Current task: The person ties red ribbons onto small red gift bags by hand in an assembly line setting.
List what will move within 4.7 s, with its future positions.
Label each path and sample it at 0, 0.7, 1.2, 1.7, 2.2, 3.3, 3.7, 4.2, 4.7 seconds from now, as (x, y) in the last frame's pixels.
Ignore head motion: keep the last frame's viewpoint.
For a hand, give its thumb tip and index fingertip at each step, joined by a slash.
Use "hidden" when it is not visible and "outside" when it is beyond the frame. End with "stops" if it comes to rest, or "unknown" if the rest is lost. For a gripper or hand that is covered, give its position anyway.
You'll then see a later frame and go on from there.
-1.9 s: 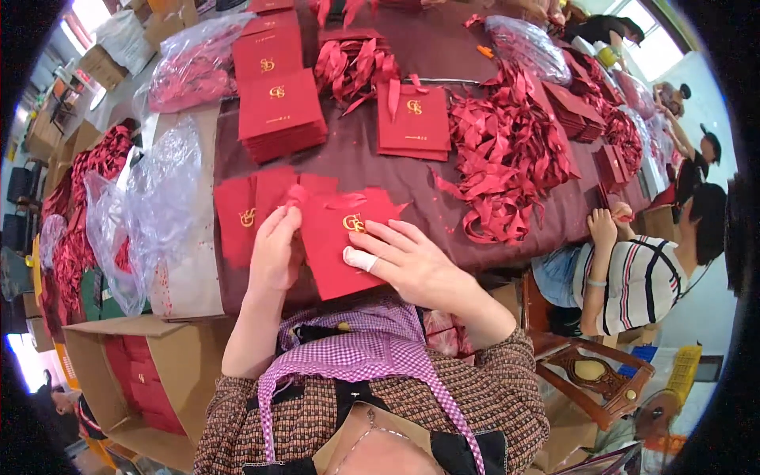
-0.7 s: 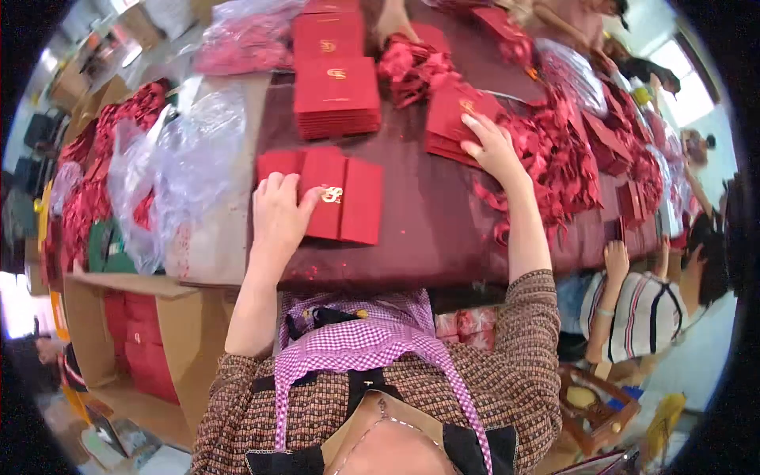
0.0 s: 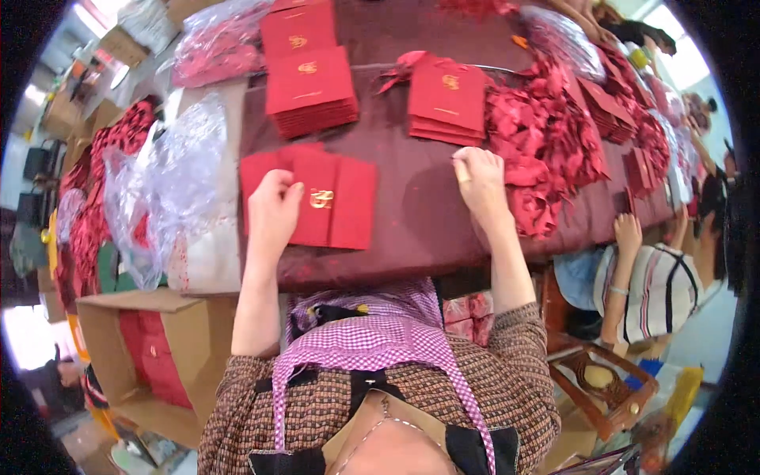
red gift bag with gold logo: (328, 201) (348, 219) (347, 230) (359, 235) (365, 242) (355, 279) (372, 254) (359, 232) (361, 205)
red satin ribbon: hidden (439, 203) (443, 201) (455, 202) (463, 204) (306, 230) (333, 212) (353, 202) (353, 178)
left hand: (296, 185)/(287, 179) (320, 206)/(319, 186) (324, 212)/(326, 191) (329, 210)/(335, 190) (330, 211)/(333, 203) (259, 191)/(269, 197) (326, 251)/(326, 242) (318, 221)/(313, 221) (323, 205)/(319, 204)
right hand: (456, 161)/(459, 158) (347, 199)/(354, 195) (348, 199)/(354, 198) (354, 208)/(363, 202) (359, 217)/(363, 200) (366, 257)/(368, 256) (370, 212)/(370, 210) (387, 227)/(397, 213) (420, 216)/(419, 204)

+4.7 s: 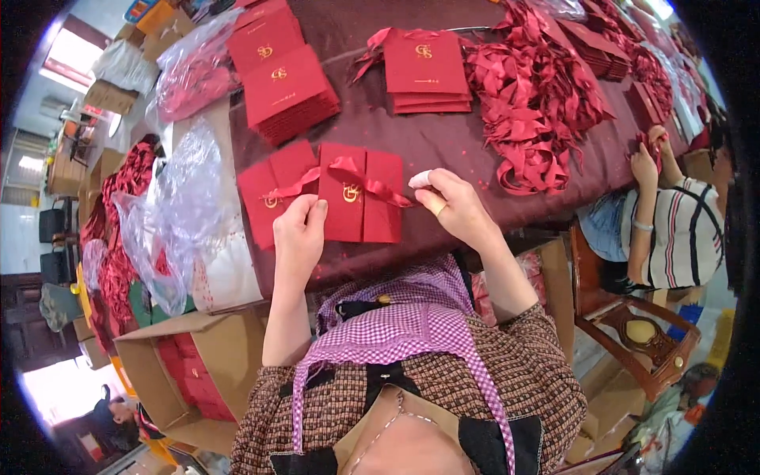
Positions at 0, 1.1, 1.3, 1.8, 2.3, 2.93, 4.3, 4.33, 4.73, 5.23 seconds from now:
red gift bag with gold logo: (360, 194) (364, 198) (365, 196) (366, 194) (364, 184) (360, 181) (377, 274) (370, 267) (391, 258) (358, 221)
red satin ribbon: (346, 169) (351, 164) (348, 163) (341, 164) (339, 165) (335, 166) (322, 239) (322, 236) (368, 230) hidden
left hand: (321, 201)/(318, 201) (327, 216)/(324, 200) (327, 213)/(325, 198) (330, 214)/(330, 199) (338, 214)/(335, 202) (339, 214)/(336, 200) (300, 213)/(309, 227) (287, 206)/(297, 222) (342, 237)/(353, 225) (315, 204)/(313, 196)
right hand: (420, 193)/(418, 181) (435, 181)/(439, 145) (450, 189)/(436, 169) (391, 214)/(384, 203) (365, 226)/(367, 220) (361, 212)/(375, 215) (365, 260)/(373, 247) (364, 260)/(374, 245) (370, 225)/(370, 220) (498, 144)/(491, 138)

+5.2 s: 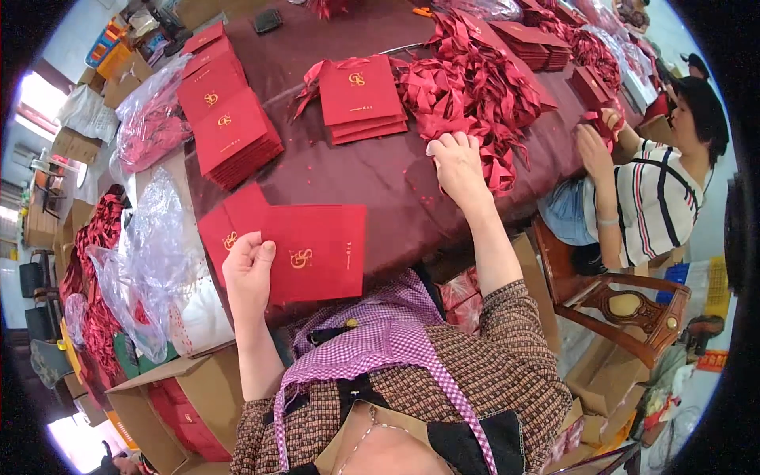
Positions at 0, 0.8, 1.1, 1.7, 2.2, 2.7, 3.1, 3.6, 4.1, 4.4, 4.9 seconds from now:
red gift bag with gold logo: (311, 253) (307, 250) (302, 247) (304, 252) (314, 258) (318, 255) (324, 270) (316, 252) (307, 237) (308, 244) (303, 233)
red satin ribbon: (457, 133) (400, 161) (369, 192) (370, 202) (366, 190) (379, 185) (391, 193) (276, 222) (285, 217) (311, 212) (299, 201)
left hand: (269, 243)/(267, 235) (272, 244)/(266, 232) (273, 242)/(267, 230) (278, 245)/(271, 230) (288, 244)/(284, 226) (293, 243)/(293, 235) (294, 239)/(296, 234) (261, 240)/(252, 233) (282, 255)/(279, 252) (281, 253)/(279, 255) (271, 246)/(268, 243)
right hand: (439, 156)/(433, 151) (347, 198)/(343, 190) (304, 230)/(296, 220) (296, 229)/(295, 227) (301, 231)/(301, 231) (314, 235)/(310, 225) (303, 233)/(298, 224) (309, 209)/(305, 206) (314, 217)/(306, 181) (348, 204)/(345, 199) (401, 198)/(379, 180)

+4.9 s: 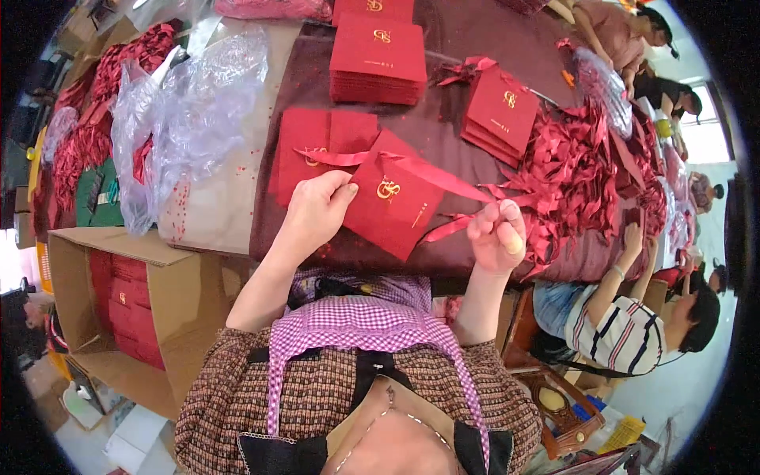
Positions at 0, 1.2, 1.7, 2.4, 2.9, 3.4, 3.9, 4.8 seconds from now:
red gift bag with gold logo: (392, 196) (409, 190) (413, 188) (422, 194) (425, 199) (426, 256) (415, 279) (390, 215)
red satin ribbon: (416, 167) (409, 170) (412, 169) (424, 179) (429, 177) (416, 250) (390, 237) (396, 160)
left hand: (352, 186)/(346, 181) (360, 214)/(363, 191) (361, 211)/(369, 189) (352, 211)/(362, 193) (354, 205)/(364, 200) (350, 223)/(357, 221) (340, 202)/(346, 205) (344, 171)/(354, 149)
right hand: (510, 233)/(504, 207) (385, 214)/(395, 209) (387, 217)/(394, 219) (370, 224)/(378, 218) (386, 217)/(397, 218) (395, 228)/(398, 209) (397, 258)/(404, 251) (401, 256)/(395, 182)

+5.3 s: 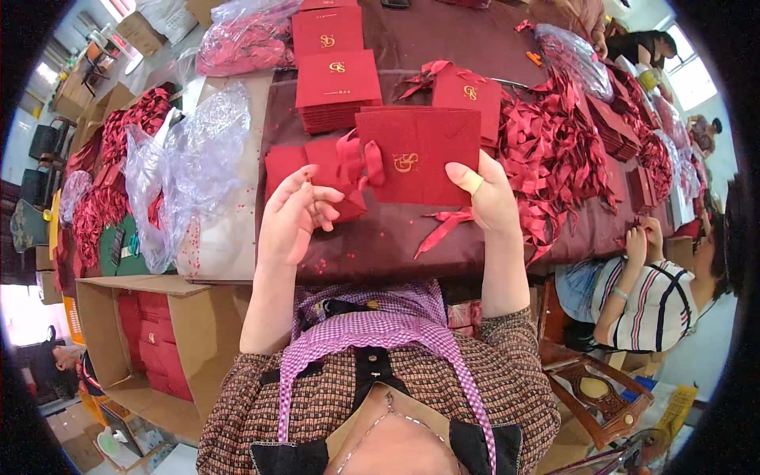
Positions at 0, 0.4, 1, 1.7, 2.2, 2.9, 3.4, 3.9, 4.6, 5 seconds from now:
red gift bag with gold logo: (418, 156) (399, 174) (463, 104) (471, 101) stops
red gift bag with gold logo: (309, 169) (309, 169) (309, 169) (309, 169) (315, 183) (361, 208) (366, 210) (367, 218) (366, 229) (381, 222)
red satin ribbon: (350, 154) (349, 182) (454, 66) (454, 66) hidden hidden hidden hidden hidden hidden
red satin ribbon: (373, 164) (366, 189) (467, 81) (477, 75) stops
red satin ribbon: (445, 226) (445, 226) (445, 226) (445, 226) (474, 205) (458, 209) (459, 210) (452, 203) (454, 210) (473, 202)
left hand: (303, 182)/(314, 166) (317, 191)/(316, 170) (288, 191)/(286, 172) (279, 196)/(263, 187) (298, 185)/(269, 170) (345, 195)/(329, 172) (335, 193)/(328, 181) (341, 197)/(336, 184) (343, 201)/(343, 186) (342, 196)/(348, 183)
right hand: (449, 165)/(444, 142) (436, 174)/(430, 148) (463, 128)/(458, 105) (460, 169)/(451, 147) (431, 242)/(432, 233) (386, 205)/(391, 199) (386, 204)/(390, 198) (367, 190)/(371, 184) (363, 195)/(368, 192) (367, 189)/(371, 187)

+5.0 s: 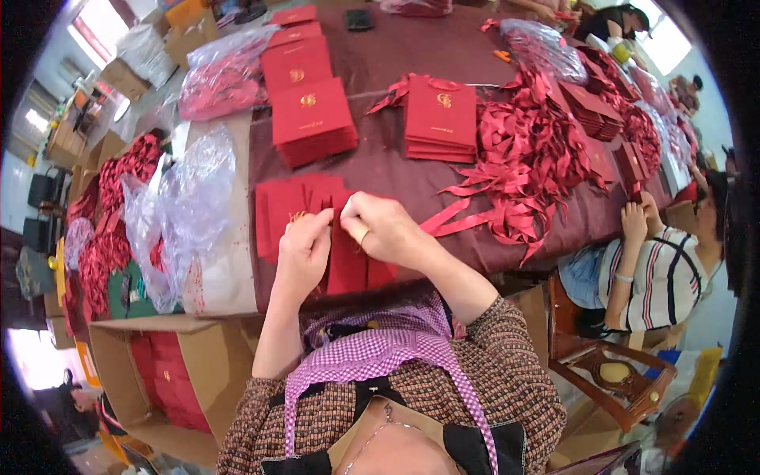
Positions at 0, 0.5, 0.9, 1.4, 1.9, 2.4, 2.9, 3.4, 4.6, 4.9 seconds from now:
red gift bag with gold logo: (356, 249) (356, 254) (359, 256) (348, 252) (342, 239) (342, 232) (343, 229) (347, 227) (355, 223) (361, 248)
red satin ribbon: (442, 217) (443, 220) (448, 218) (334, 211) (356, 210) (365, 200) (362, 197) (351, 198) (356, 200) (342, 215)
left hand: (325, 228)/(329, 216) (323, 226)/(325, 222) (332, 226)/(331, 223) (278, 214)/(281, 211) (312, 239)/(307, 240) (309, 234)/(305, 235) (307, 236)/(307, 232) (318, 248)/(317, 234) (332, 253)/(336, 243) (339, 257)/(340, 252)
right hand: (347, 218)/(351, 216) (345, 219)/(352, 217) (347, 217)/(333, 207) (367, 205)/(361, 203) (386, 186)/(381, 172) (430, 216)/(431, 209) (445, 219)/(428, 205) (355, 246)/(361, 238) (346, 250)/(356, 243) (360, 232)/(360, 215)

